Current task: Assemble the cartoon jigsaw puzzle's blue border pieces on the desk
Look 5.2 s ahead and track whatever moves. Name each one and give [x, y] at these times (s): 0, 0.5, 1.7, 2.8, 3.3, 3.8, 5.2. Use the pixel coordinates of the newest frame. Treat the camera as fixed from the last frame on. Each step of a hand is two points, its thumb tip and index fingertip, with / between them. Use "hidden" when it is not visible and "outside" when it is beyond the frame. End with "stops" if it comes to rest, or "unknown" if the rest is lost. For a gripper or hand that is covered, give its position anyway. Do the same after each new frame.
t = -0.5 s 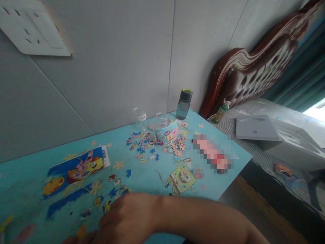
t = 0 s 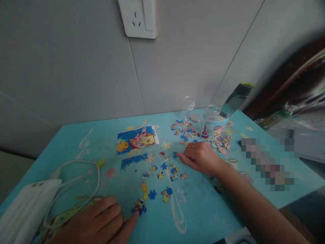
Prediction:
pale yellow patterned puzzle piece: [174, 171] [174, 171] [171, 164] [142, 199] [119, 175] [124, 175] hidden
left hand: [124, 230]/[137, 219] [117, 236]/[124, 235] [122, 215]/[131, 212] [140, 207]/[141, 195] [117, 179]/[120, 172] [121, 180]/[122, 174] [131, 192]/[133, 192]
right hand: [179, 157]/[188, 163] [178, 157]/[180, 159] [172, 164]/[170, 164] [144, 206]/[134, 196] [165, 175]/[156, 172] [164, 182]/[153, 179] [175, 164]/[175, 167]

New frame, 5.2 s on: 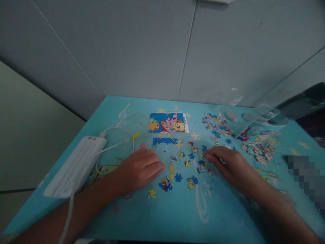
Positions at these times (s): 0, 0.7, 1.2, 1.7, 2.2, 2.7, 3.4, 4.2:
solid blue puzzle piece: [178, 178] [178, 178] [179, 180] [172, 185] [159, 155] [162, 155] [161, 162] [162, 165]
left hand: [161, 169]/[162, 170] [159, 170]/[160, 172] [161, 174]/[160, 177] [171, 190]/[172, 187] [159, 157]/[161, 152] [157, 161]/[165, 154] [158, 165]/[164, 162] [162, 169]/[164, 166]
right hand: [208, 157]/[204, 160] [192, 182]/[187, 178] [184, 181]/[181, 181] [178, 185]/[176, 187] [191, 179]/[181, 176] [187, 215]/[192, 219] [188, 221]/[204, 230] [203, 218]/[210, 220]

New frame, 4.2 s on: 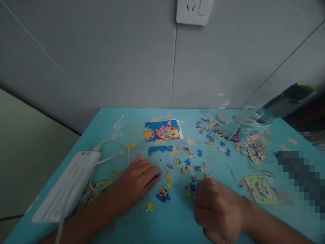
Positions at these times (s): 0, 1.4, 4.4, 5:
solid blue puzzle piece: [158, 175] hidden [178, 188] [178, 188]
right hand: [202, 229]/[209, 230] [189, 227]/[195, 235] [192, 219]/[197, 214] [197, 171]/[192, 173]

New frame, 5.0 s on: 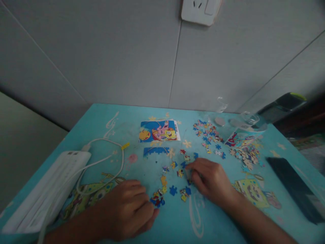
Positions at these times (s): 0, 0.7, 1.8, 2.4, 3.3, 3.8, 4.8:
blue puzzle piece: [184, 165] [184, 164] [173, 193] [171, 197] [165, 185] [164, 181] [167, 182]
left hand: [155, 206]/[143, 218] [157, 206]/[144, 216] [172, 198]/[165, 196] [168, 202]/[168, 195] [163, 191]/[159, 188] [161, 188]/[159, 184] [162, 189]/[164, 179]
right hand: [193, 174]/[187, 175] [188, 167]/[183, 165] [176, 196]/[170, 188] [178, 206]/[166, 192] [197, 177]/[206, 195] [208, 163]/[212, 184] [206, 166]/[211, 185]

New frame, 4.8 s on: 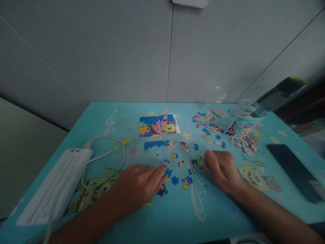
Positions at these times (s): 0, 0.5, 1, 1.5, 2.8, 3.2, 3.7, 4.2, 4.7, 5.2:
left hand: [164, 178]/[166, 169] [163, 180]/[167, 170] [155, 166]/[151, 170] [159, 168]/[160, 166] [160, 179]/[166, 174] [162, 180]/[165, 176] [162, 180]/[166, 176] [164, 180]/[166, 177] [164, 180]/[167, 176] [162, 178]/[165, 174]
right hand: [206, 154]/[212, 172] [205, 155]/[212, 173] [202, 156]/[212, 172] [201, 157]/[211, 173] [198, 158]/[210, 171] [198, 158]/[210, 172] [198, 158]/[209, 172] [224, 146]/[227, 169] [199, 162]/[201, 160] [199, 162]/[197, 162]

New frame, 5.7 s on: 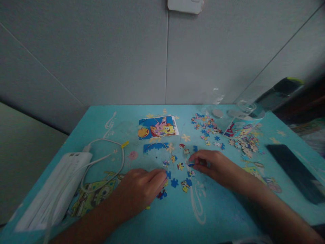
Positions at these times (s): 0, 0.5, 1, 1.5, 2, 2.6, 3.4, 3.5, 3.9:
blue puzzle piece: [168, 175] [175, 175] hidden hidden hidden [173, 175] stops
blue puzzle piece with yellow markings: [191, 164] [192, 160] [193, 158] [192, 161] [190, 177] [189, 180] [186, 186] stops
left hand: [162, 181]/[164, 179] [172, 181]/[174, 177] [173, 179]/[178, 173] [172, 181]/[180, 172] [171, 182]/[179, 173] [150, 159]/[154, 151] [152, 164]/[153, 160] [152, 163]/[153, 159] [138, 150]/[136, 150]
right hand: [196, 166]/[190, 164] [193, 163]/[188, 158] [193, 162]/[190, 157] [191, 165]/[189, 159] [191, 184]/[186, 178] [188, 194]/[183, 196] [190, 180]/[183, 180] stops

